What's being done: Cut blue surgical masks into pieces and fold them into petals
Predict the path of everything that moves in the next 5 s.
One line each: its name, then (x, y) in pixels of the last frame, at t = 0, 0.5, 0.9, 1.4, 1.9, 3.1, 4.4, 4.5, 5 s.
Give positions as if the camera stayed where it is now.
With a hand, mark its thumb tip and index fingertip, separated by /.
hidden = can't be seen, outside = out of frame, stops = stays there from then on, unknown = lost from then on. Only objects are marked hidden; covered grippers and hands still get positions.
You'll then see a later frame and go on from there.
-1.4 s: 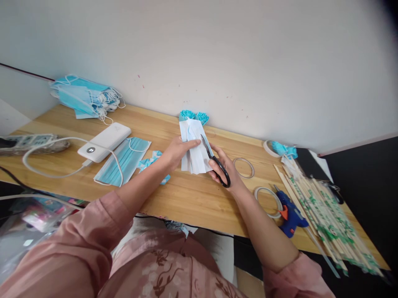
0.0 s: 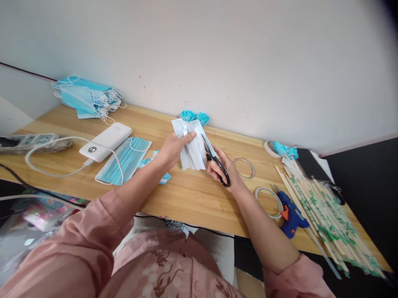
pale blue surgical mask: (192, 144) (190, 144) (190, 145) (191, 146) (191, 146) (185, 140) (195, 150) stops
black-handled scissors: (213, 158) (211, 159) (210, 159) (210, 158) (210, 158) (235, 162) (215, 161) stops
left hand: (198, 133)/(193, 135) (199, 133)/(194, 135) (199, 133)/(194, 136) (199, 133)/(194, 135) (198, 133)/(194, 136) (188, 127)/(184, 127) (203, 138)/(197, 140) (202, 138)/(198, 139) (205, 140)/(200, 143)
right hand: (207, 161)/(206, 146) (205, 162)/(205, 146) (206, 161)/(206, 146) (206, 161)/(206, 145) (204, 163)/(206, 145) (227, 164)/(219, 157) (212, 161)/(213, 160) (212, 161)/(212, 159) (212, 162)/(211, 157)

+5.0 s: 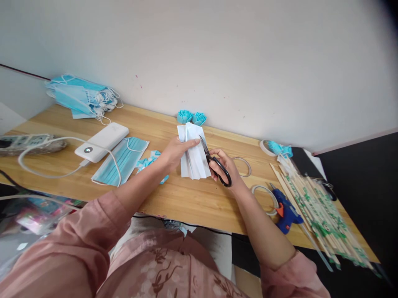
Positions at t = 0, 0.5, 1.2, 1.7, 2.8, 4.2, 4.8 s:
left hand: (202, 139)/(197, 143) (202, 139)/(197, 142) (202, 139)/(197, 141) (201, 139)/(196, 141) (191, 128)/(185, 127) (198, 138)/(192, 125) (199, 138)/(192, 126)

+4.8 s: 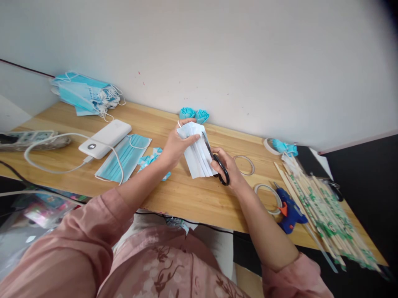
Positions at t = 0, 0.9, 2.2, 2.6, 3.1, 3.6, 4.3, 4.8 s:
left hand: (202, 135)/(195, 123) (201, 137)/(196, 123) (203, 137)/(195, 126) (203, 137)/(195, 127) (203, 137)/(194, 126) (196, 129)/(186, 124) (201, 133)/(198, 134) (204, 133)/(201, 134)

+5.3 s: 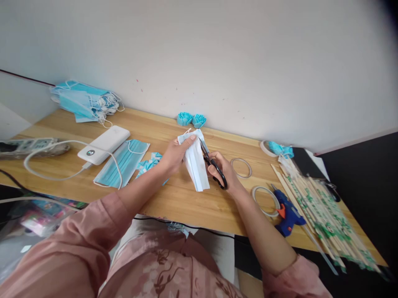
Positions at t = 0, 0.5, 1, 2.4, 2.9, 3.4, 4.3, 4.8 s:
black-handled scissors: (211, 162) (211, 162) (213, 162) (213, 161) (213, 159) (215, 158) (240, 151) (234, 155)
left hand: (198, 135)/(196, 141) (201, 138)/(201, 137) (202, 141)/(202, 137) (203, 141)/(200, 146) (204, 143)/(202, 145) (202, 141)/(198, 145) (205, 146)/(198, 150) (208, 165)/(206, 159)
right hand: (208, 166)/(207, 161) (209, 165)/(207, 161) (209, 164)/(209, 161) (206, 164)/(210, 161) (205, 163)/(212, 160) (206, 160)/(212, 157) (226, 151)/(230, 140) (221, 155)/(224, 144)

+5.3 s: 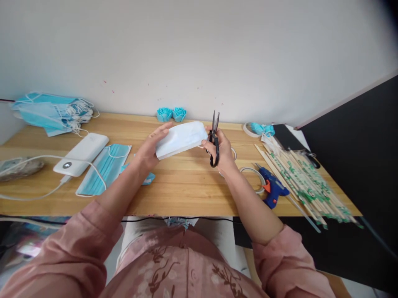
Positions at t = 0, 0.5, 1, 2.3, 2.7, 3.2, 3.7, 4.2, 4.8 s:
pale blue surgical mask: (181, 139) (184, 135) (186, 137) (169, 136) (163, 132) (149, 131) (153, 131) stops
black-handled scissors: (214, 138) (216, 139) (216, 140) (200, 147) (204, 144) (195, 153) stops
left hand: (169, 129)/(173, 127) (153, 119)/(180, 125) (171, 127)/(184, 131) unknown
right hand: (202, 141)/(206, 129) (204, 139)/(208, 131) (204, 140)/(208, 133) (189, 151)/(192, 143) (191, 148)/(195, 136) (192, 150)/(184, 150) (187, 149)/(183, 158) (189, 147)/(182, 153) (189, 147)/(183, 151)

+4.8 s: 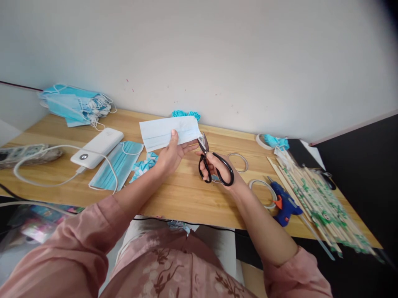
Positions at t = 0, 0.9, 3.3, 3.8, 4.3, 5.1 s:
left hand: (175, 126)/(190, 126) (178, 129)/(199, 133) unknown
right hand: (206, 153)/(197, 156) (207, 153)/(203, 167) (209, 151)/(206, 164) (207, 151)/(210, 168) (205, 152)/(209, 168) (206, 154)/(197, 154)

